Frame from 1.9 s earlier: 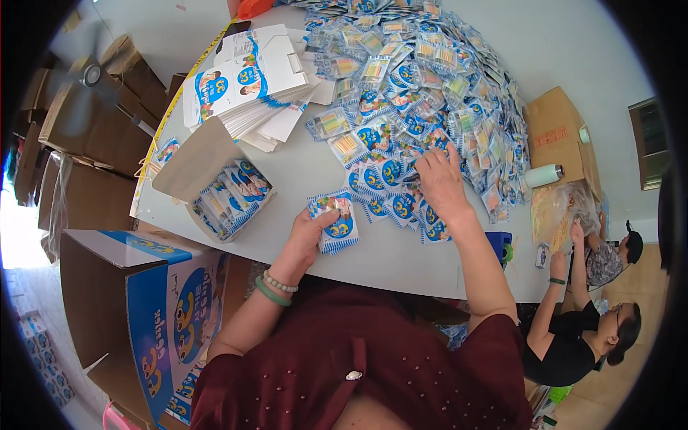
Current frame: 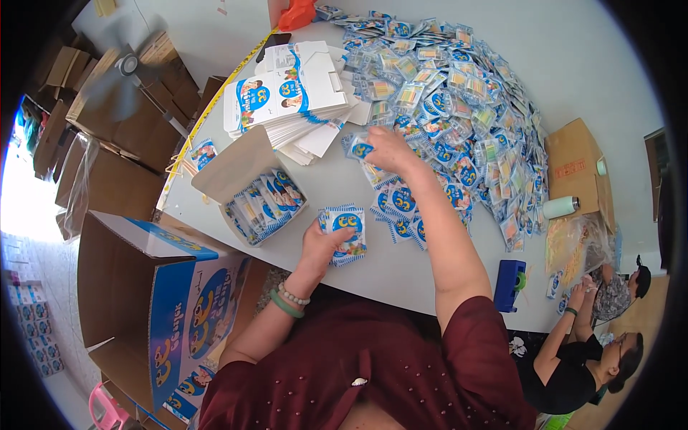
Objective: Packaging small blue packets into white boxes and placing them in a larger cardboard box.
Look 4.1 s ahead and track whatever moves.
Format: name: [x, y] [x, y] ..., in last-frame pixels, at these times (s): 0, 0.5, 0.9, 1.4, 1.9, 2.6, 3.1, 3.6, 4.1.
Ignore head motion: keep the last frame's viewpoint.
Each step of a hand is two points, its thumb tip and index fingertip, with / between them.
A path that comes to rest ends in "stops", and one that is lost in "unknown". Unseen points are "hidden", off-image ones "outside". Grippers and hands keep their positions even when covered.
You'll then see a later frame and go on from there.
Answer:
stack of blue packets: [344, 233] [340, 226] [342, 230] [316, 241] [310, 244] [350, 269] [313, 262] stops
small bunch of blue packets: hidden hidden [395, 202] [358, 224] [354, 224] [352, 222] [353, 232] [373, 228] [369, 232]
blue snack packet: [361, 147] [379, 175] [344, 224] hidden hidden hidden hidden hidden hidden
left hand: [352, 230]/[347, 217] [349, 224]/[346, 213] [349, 227]/[346, 214] [326, 237]/[322, 225] [316, 238]/[315, 224] [359, 268]/[363, 254] [322, 257]/[319, 243] stops
right hand: [373, 150]/[370, 144] [377, 183]/[375, 176] [348, 238]/[353, 222] [372, 252]/[359, 230] [372, 258]/[377, 243] [363, 231]/[375, 219] [371, 248]/[374, 225] [387, 244]/[394, 223] [369, 233]/[383, 218]

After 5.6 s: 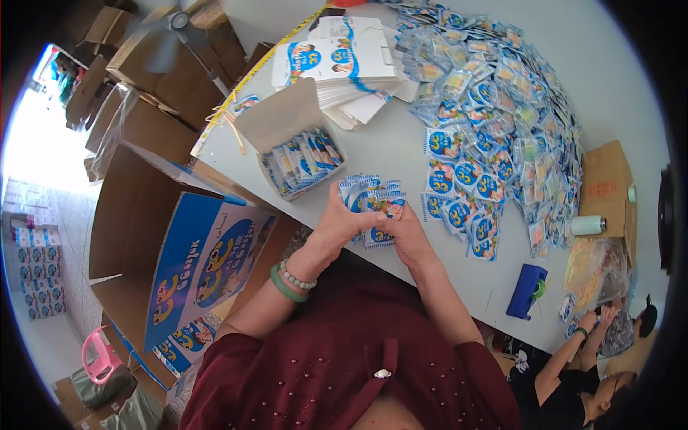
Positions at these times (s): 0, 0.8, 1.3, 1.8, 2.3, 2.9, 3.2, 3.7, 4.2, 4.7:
white printed box with lid: [300, 160] [309, 170] [317, 168] [316, 168] [317, 167] [318, 169] [317, 167] [316, 167] [315, 165] [308, 170]
stack of blue packets: [365, 204] [295, 156] [321, 166] [316, 166] [319, 166] [320, 168] [316, 166] [315, 166] [317, 163] [310, 169]
small bunch of blue packets: [383, 217] [307, 171] [328, 176] hidden hidden hidden hidden hidden hidden hidden
left hand: [375, 207]/[359, 184] [300, 151]/[287, 129] [325, 163]/[284, 131] [321, 153]/[285, 134] [314, 169]/[285, 149] [307, 171]/[298, 159] [299, 170]/[293, 167] [303, 172]/[298, 161] [303, 172]/[303, 171] [330, 171]/[331, 153]
right hand: [374, 220]/[373, 195] [346, 181]/[352, 180] [347, 190]/[352, 184] [344, 190]/[339, 173] [336, 185]/[334, 168] [332, 186]/[334, 168] [327, 190]/[334, 168] [328, 186]/[331, 155] [335, 183]/[334, 159] [357, 195]/[362, 176]

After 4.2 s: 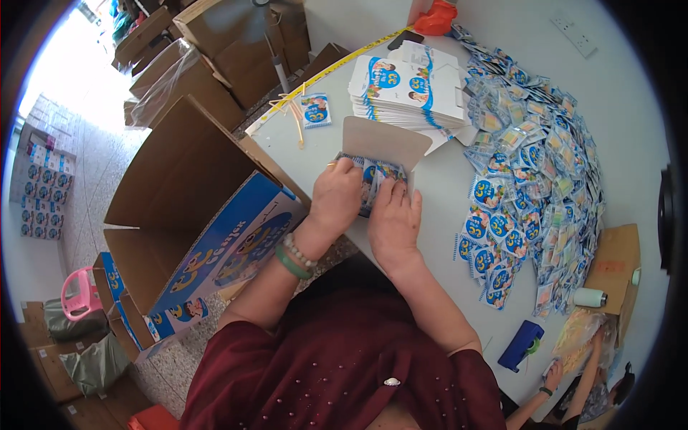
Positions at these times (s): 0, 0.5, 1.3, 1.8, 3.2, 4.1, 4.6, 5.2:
white printed box with lid: [373, 181] [366, 184] [366, 185] [367, 185] [402, 229] [407, 227] stops
left hand: [358, 184]/[358, 183] [384, 191]/[390, 174] [379, 201]/[389, 183] [380, 204]/[386, 182] [371, 206]/[394, 186] [375, 240]/[398, 228] [379, 248]/[398, 225] [399, 265]/[411, 225]
right hand: [384, 203]/[391, 180] [403, 220]/[413, 203] [391, 220]/[394, 205] [388, 183]/[394, 163] [425, 228]/[425, 219] [429, 260]/[429, 233] [430, 259]/[427, 233] [416, 256]/[421, 228]

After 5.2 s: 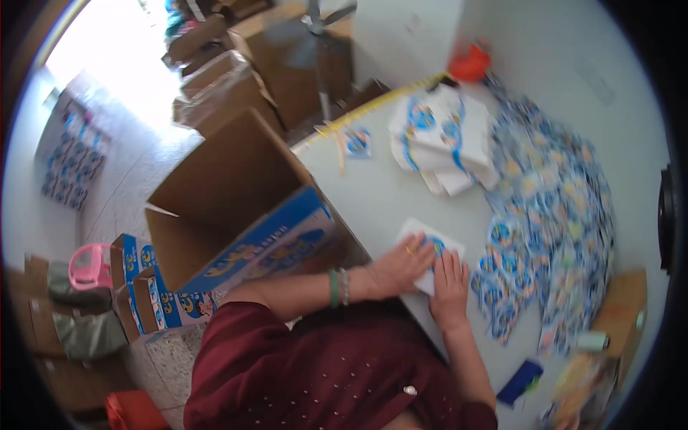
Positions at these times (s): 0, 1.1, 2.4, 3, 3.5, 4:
white printed box with lid: [430, 254] [422, 250] [425, 240] [423, 239] [434, 241] [436, 242]
left hand: [415, 290]/[431, 254] [398, 268]/[420, 256] [414, 254]/[431, 232] [407, 254]/[421, 233] [429, 267]/[437, 247] [426, 267]/[434, 251]
right hand: [432, 284]/[439, 258] [430, 286]/[430, 269] [509, 402]/[511, 399] [495, 398]/[497, 396] [471, 340]/[467, 342] [436, 266]/[434, 272]

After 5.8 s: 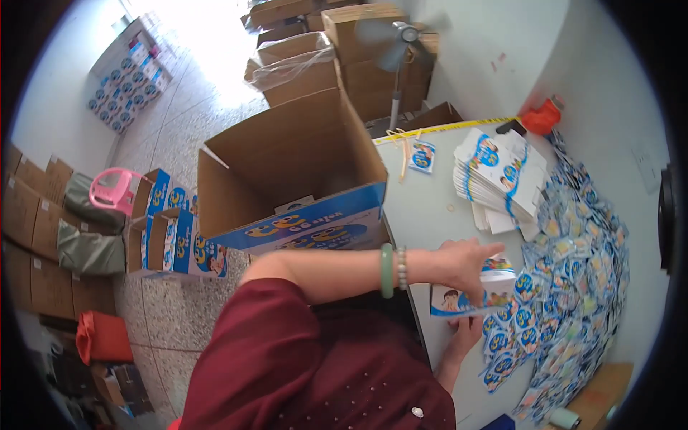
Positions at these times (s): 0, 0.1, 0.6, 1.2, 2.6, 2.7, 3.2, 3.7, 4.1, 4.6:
white printed box with lid: [473, 288] [471, 266] [308, 187] [305, 249] [300, 253] [302, 252] [297, 266] hidden hidden hidden
left hand: [469, 299]/[494, 246] [468, 290]/[497, 209] [316, 182]/[323, 160] [304, 260]/[327, 231] [309, 268]/[325, 255] [304, 265]/[319, 251] [281, 262]/[285, 257] [252, 294]/[257, 286] [327, 235]/[330, 227] [298, 128]/[304, 123]
right hand: [462, 311]/[462, 309] [466, 312]/[466, 309] [472, 319]/[472, 315] [470, 329]/[470, 326] [460, 323]/[461, 320] [460, 322]/[460, 319] [459, 320]/[460, 316] [450, 315]/[451, 312] [517, 217]/[535, 199] [514, 207]/[516, 202]

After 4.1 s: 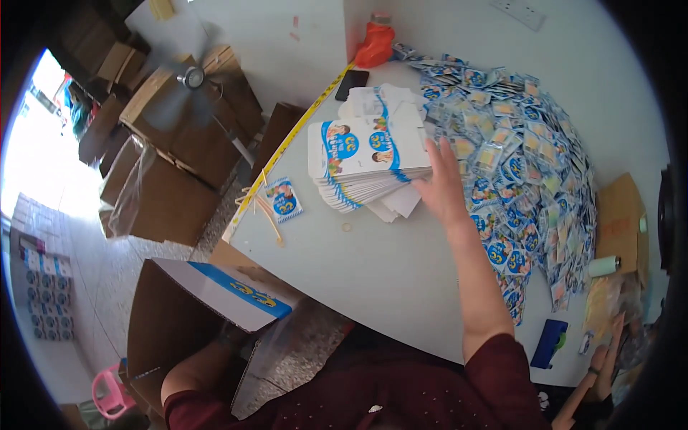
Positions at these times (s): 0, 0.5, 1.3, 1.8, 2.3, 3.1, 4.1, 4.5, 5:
flat white box blank: [365, 144] [367, 139] [371, 297] [389, 316] [350, 280] [387, 273] [430, 293] [407, 243] [446, 256]
left hand: [271, 320]/[268, 310] [158, 300]/[159, 285] [396, 271]/[397, 234] [421, 320]/[399, 279] [357, 315]/[358, 288] [321, 278]/[319, 253] [362, 282]/[353, 260] [378, 254]/[379, 226] [431, 260]/[423, 234]
right hand: [418, 177]/[425, 145] [408, 164]/[407, 157] [419, 268]/[418, 266] [426, 278]/[427, 276] [410, 215]/[429, 199] [486, 221]/[473, 210] [479, 287]/[481, 260] [447, 279]/[451, 258] [475, 295]/[480, 277]

